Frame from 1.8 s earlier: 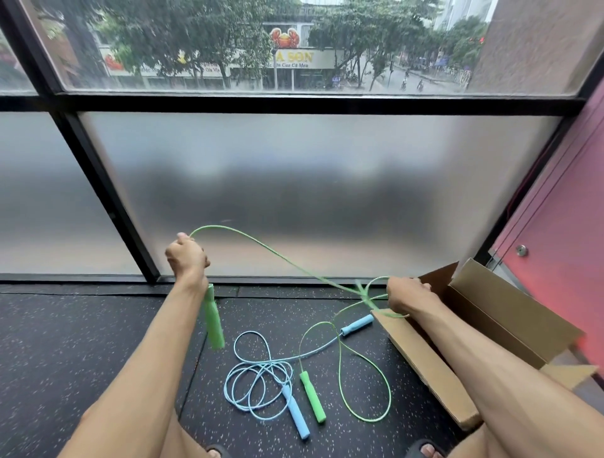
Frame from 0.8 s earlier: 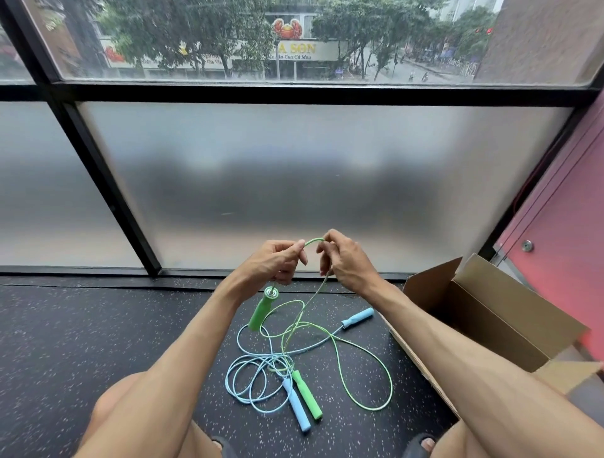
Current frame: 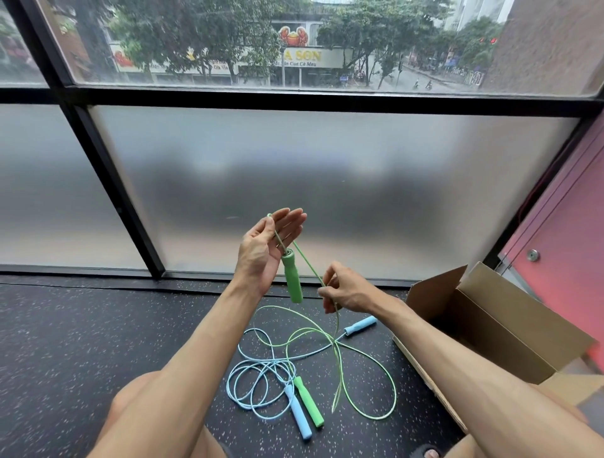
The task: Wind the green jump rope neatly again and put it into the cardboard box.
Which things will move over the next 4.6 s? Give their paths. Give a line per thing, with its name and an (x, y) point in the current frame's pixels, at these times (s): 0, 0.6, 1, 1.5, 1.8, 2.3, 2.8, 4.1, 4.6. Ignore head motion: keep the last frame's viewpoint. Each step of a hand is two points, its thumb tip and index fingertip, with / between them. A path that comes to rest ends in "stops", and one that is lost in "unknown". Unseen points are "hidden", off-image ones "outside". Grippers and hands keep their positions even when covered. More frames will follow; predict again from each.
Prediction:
green jump rope: (316, 277) (298, 266) (318, 276) (304, 272) (292, 270) (305, 280) (314, 287) (305, 275) (310, 267)
left hand: (272, 218)/(290, 214) (291, 231)/(301, 239) (314, 245)/(320, 271) (275, 214)/(295, 215) (263, 217)/(278, 220) (304, 253)/(306, 270) (320, 248)/(307, 275) (308, 247)/(315, 274) (295, 228)/(305, 243)
right hand: (320, 288)/(325, 284) (307, 261)/(309, 265) (320, 245)/(336, 249) (320, 276)/(325, 280) (308, 292)/(314, 291) (311, 271)/(310, 276) (322, 255)/(333, 264) (319, 256)/(324, 260) (324, 267)/(327, 270)

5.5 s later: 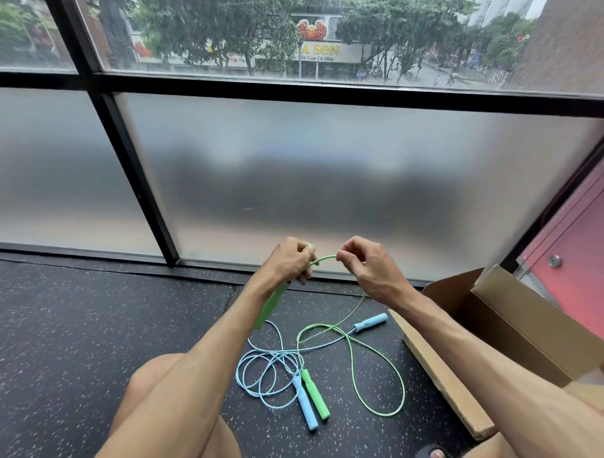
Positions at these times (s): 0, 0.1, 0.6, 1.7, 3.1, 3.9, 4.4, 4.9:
green jump rope: (317, 261) (319, 259) (326, 260) (330, 276) (309, 270) (314, 248) (294, 265) (331, 285)
left hand: (309, 247)/(315, 264) (319, 250)/(324, 273) (314, 219)/(330, 238) (335, 240)/(333, 271) (312, 242)/(316, 253) (296, 212)/(317, 218) (297, 227)/(301, 237) (339, 242)/(322, 280)
right hand: (337, 253)/(339, 261) (344, 247)/(346, 255) (344, 253)/(346, 261) (340, 251)/(350, 258) (334, 264)/(335, 277) (340, 272)/(345, 273) (326, 276)/(331, 283) (338, 249)/(350, 258)

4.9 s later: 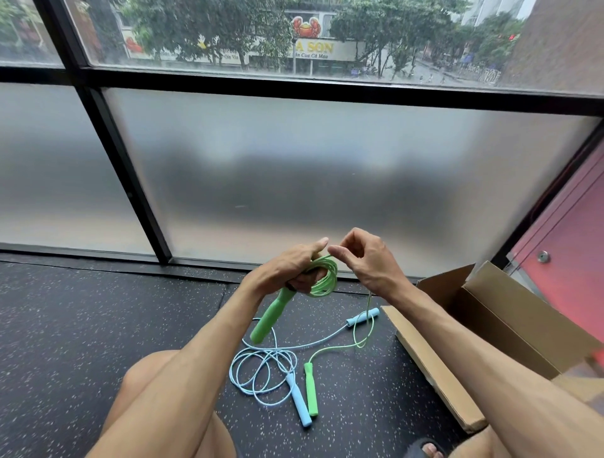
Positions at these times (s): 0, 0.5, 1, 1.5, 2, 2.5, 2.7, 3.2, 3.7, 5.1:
green jump rope: (323, 281) (299, 244) (287, 259) (321, 280) (320, 257) (281, 240) (292, 232) (326, 288) (311, 248) (320, 267)
left hand: (331, 238)/(314, 277) (282, 204)/(304, 213) (294, 223)/(293, 231) (333, 237)/(324, 280) (300, 213)/(318, 228) (273, 207)/(284, 221) (300, 225)/(299, 240) (334, 237)/(319, 279) (291, 208)/(315, 219) (310, 216)/(323, 239)
right hand: (330, 245)/(342, 254) (330, 268)/(335, 271) (317, 273)/(321, 279) (334, 245)/(343, 253) (336, 257)/(338, 261) (318, 285)/(327, 287) (319, 269)/(325, 278) (332, 246)/(346, 257) (333, 264)/(336, 269) (338, 251)/(340, 261)

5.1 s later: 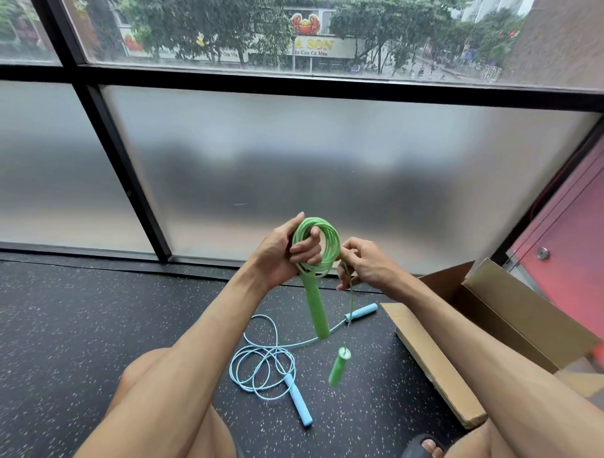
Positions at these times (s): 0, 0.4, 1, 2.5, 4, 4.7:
green jump rope: (319, 264) (281, 241) (319, 273) (435, 304) (483, 370) (489, 363)
left hand: (309, 213)/(321, 236) (264, 200)/(286, 211) (328, 244)/(327, 281) (417, 248)/(432, 276) (481, 353)/(477, 352) (434, 310)/(436, 312)
right hand: (337, 248)/(339, 258) (325, 292)/(331, 293) (327, 259)/(333, 268) (452, 268)/(437, 290) (490, 373)/(488, 381) (465, 334)/(464, 339)

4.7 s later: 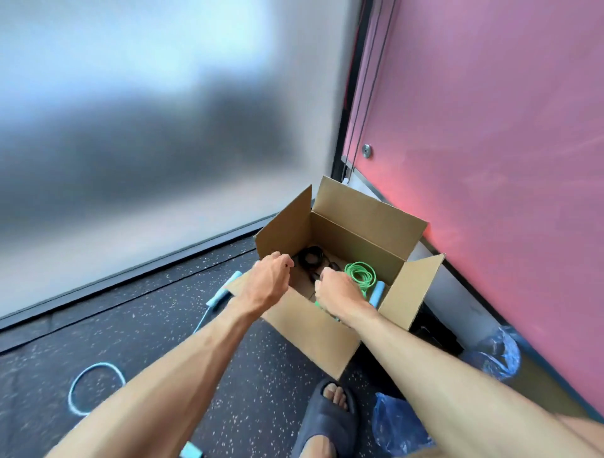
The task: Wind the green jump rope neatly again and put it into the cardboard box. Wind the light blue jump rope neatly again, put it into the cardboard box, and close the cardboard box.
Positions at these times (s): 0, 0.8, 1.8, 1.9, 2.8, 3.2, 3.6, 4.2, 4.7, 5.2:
light blue jump rope: (118, 378) (119, 408) outside outside outside outside outside outside outside outside
left hand: (280, 269)/(285, 268) (178, 346)/(181, 338) (70, 317)/(70, 316) (10, 315)/(11, 316) outside outside outside outside outside outside
right hand: (316, 282)/(320, 284) (209, 336)/(211, 337) (75, 318)/(84, 323) (42, 323)/(57, 327) (29, 360)/(25, 372) outside outside/(5, 342) outside outside outside

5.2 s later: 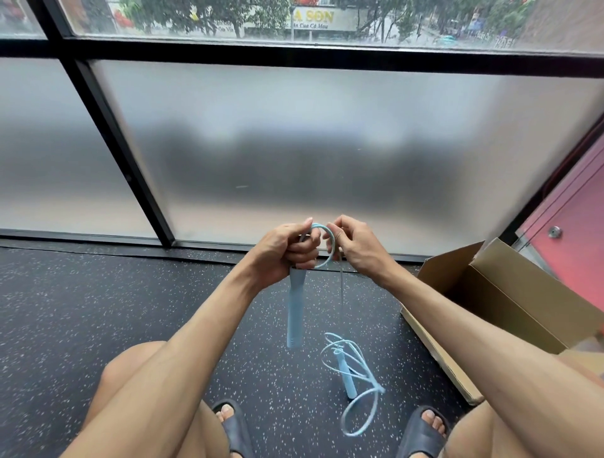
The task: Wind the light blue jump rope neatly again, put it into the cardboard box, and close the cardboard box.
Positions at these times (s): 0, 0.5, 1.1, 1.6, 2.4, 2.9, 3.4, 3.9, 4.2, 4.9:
light blue jump rope: (335, 335) (305, 323) (345, 350) (318, 291) (314, 299) (308, 333) (325, 284) (316, 309) (322, 322) (328, 290)
left hand: (315, 219)/(316, 239) (279, 200)/(295, 203) (307, 230)/(305, 247) (328, 235)/(314, 261) (269, 194)/(287, 200) (307, 229)/(306, 248) (325, 240)/(308, 257) (294, 200)/(306, 209) (275, 201)/(285, 209) (327, 236)/(312, 266)
right hand: (327, 228)/(327, 238) (320, 280)/(324, 284) (313, 257)/(315, 268) (326, 234)/(335, 247) (314, 282)/(321, 283) (312, 260)/(315, 272) (321, 240)/(332, 252) (319, 271)/(323, 275) (316, 287)/(321, 283) (332, 248)/(335, 254)

